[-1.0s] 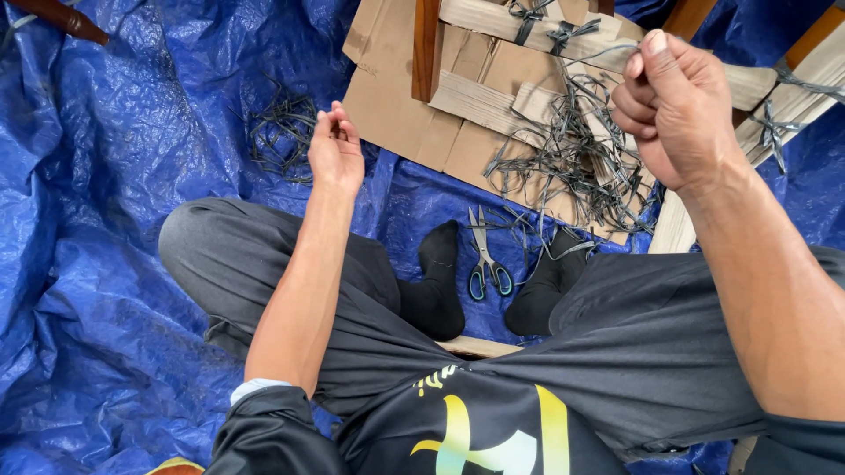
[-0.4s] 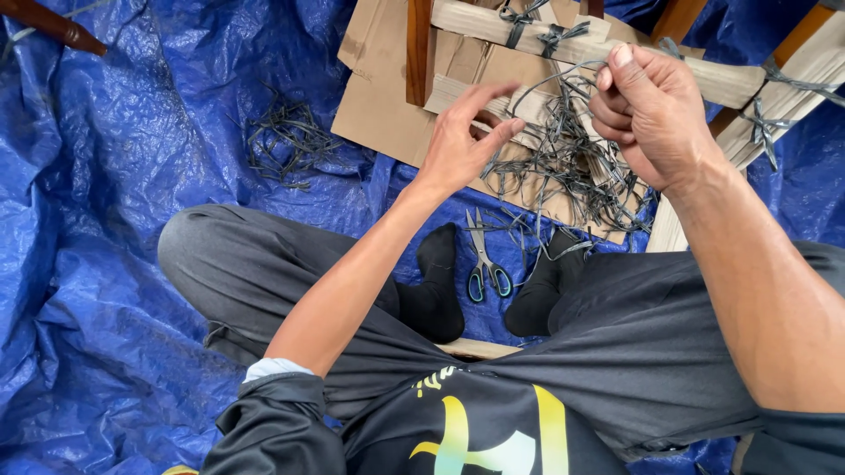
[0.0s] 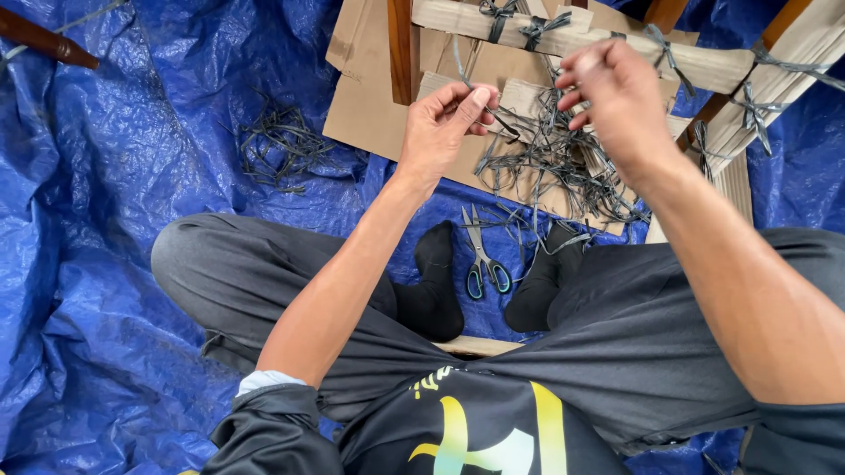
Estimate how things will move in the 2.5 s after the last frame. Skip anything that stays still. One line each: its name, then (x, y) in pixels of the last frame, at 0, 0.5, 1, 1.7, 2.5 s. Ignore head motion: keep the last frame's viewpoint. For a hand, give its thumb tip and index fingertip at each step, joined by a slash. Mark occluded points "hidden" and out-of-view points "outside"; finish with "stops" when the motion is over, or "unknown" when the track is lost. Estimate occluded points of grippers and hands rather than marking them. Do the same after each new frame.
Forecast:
gray plastic string: (475, 95) (516, 88) (536, 81) (564, 88) (464, 103)
left hand: (484, 94)/(496, 94) (499, 97)/(509, 77) (500, 117)/(508, 111) (242, 121)/(246, 120) (427, 135)/(433, 143)
right hand: (594, 50)/(569, 66) (516, 120)/(511, 119) (531, 104)/(525, 114) (582, 84)/(579, 95) (490, 124)/(494, 124)

